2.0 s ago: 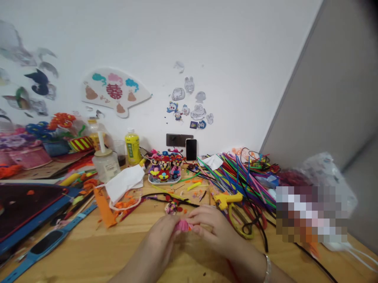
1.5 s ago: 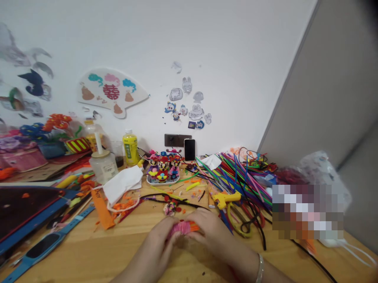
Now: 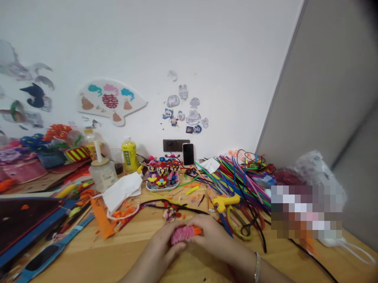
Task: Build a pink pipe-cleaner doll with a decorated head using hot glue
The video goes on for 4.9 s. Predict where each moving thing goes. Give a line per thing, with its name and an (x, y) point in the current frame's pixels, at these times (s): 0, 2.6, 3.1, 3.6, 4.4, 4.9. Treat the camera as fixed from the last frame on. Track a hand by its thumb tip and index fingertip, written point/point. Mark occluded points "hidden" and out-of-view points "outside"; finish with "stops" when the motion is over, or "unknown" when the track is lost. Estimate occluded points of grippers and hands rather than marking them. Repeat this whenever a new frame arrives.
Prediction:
pink pipe-cleaner coil on an orange and green core: (185, 233) hidden hidden (180, 215) (189, 208) (189, 212)
long pink pipe cleaner: hidden hidden (263, 201) (222, 196) (219, 237) (214, 245)
right hand: (186, 239)/(181, 231) (238, 199)/(238, 205) (303, 169)/(302, 172) (242, 176)/(242, 181) (198, 219)/(203, 215) (209, 205)/(204, 207)

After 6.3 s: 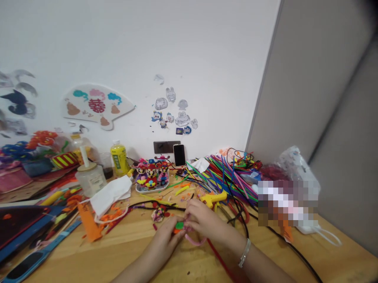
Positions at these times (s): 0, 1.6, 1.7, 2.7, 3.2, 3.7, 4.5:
pink pipe-cleaner coil on an orange and green core: (182, 227) (184, 220) (185, 220) (176, 212) (179, 214) stops
left hand: (185, 231)/(188, 228) (179, 222)/(182, 214) (179, 222)/(183, 215) (171, 214)/(173, 212) (173, 216)/(176, 214) (172, 217)/(174, 214) (178, 216)/(175, 217)
right hand: (184, 225)/(184, 223) (171, 223)/(170, 216) (170, 224)/(170, 215) (182, 226)/(175, 223) (182, 230)/(179, 232) (181, 230)/(178, 232) (182, 222)/(179, 225)

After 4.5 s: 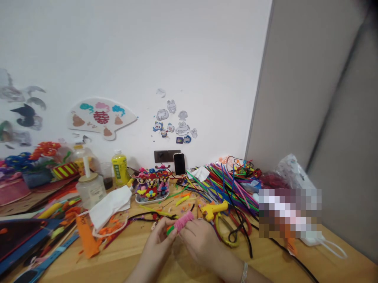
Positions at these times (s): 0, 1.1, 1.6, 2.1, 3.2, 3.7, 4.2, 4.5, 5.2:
pink pipe-cleaner coil on an orange and green core: (181, 224) (190, 255) (193, 251) (183, 229) (181, 232) (184, 236) (184, 234) (179, 236) (174, 238)
long pink pipe cleaner: hidden (242, 270) (222, 261) (218, 274) (222, 277) (225, 266) (213, 267) (200, 272) (182, 232)
left hand: (179, 227)/(176, 228) (186, 259)/(191, 232) (189, 253)/(189, 220) (180, 233)/(181, 231) (180, 234)/(184, 233) (184, 242)/(187, 237) (182, 232)/(177, 222) (182, 233)/(182, 234) (175, 228)/(176, 239)
right hand: (183, 234)/(180, 237) (191, 251)/(188, 249) (186, 231)/(187, 234) (179, 236)/(176, 240) (182, 240)/(181, 243) (187, 233)/(186, 234) (184, 226)/(187, 229) (182, 228)/(183, 232) (182, 234)/(185, 236)

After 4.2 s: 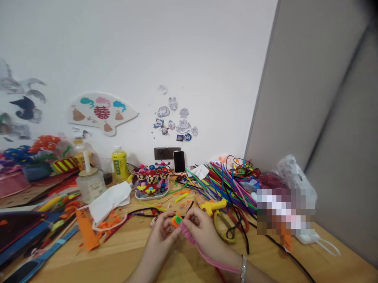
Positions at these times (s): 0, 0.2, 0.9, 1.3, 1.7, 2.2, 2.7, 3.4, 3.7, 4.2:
pink pipe-cleaner coil on an orange and green core: (183, 229) (179, 230) (174, 232) (185, 243) (179, 236) (176, 224) (181, 237) (179, 237) (177, 229) (175, 233)
long pink pipe cleaner: (211, 261) (199, 265) (182, 227) (188, 232) (185, 230) (181, 227) hidden hidden hidden hidden
left hand: (182, 227)/(177, 217) (181, 228)/(182, 229) (175, 223)/(176, 233) (191, 245)/(184, 262) (182, 236)/(184, 245) (179, 223)/(180, 229) (186, 236)/(183, 249) (182, 237)/(184, 242) (181, 228)/(183, 235) (178, 220)/(177, 232)
right hand: (184, 221)/(186, 225) (182, 224)/(182, 227) (182, 229)/(185, 231) (187, 236)/(191, 236) (182, 232)/(182, 239) (184, 230)/(183, 238) (187, 240)/(190, 250) (184, 236)/(186, 238) (184, 232)/(183, 237) (181, 233)/(185, 240)

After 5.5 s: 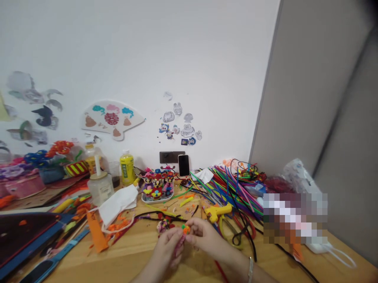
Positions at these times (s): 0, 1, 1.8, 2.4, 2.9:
left hand: (183, 228)/(180, 242) (182, 225)/(184, 240) (186, 227)/(185, 237) (186, 229)/(184, 245) (190, 233)/(185, 247)

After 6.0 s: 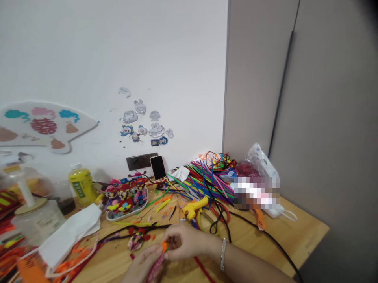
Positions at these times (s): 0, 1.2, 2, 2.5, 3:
right hand: (165, 260)/(162, 253) (161, 257)/(159, 252) (160, 255)/(159, 253) (162, 252)/(156, 251) (165, 254)/(157, 253)

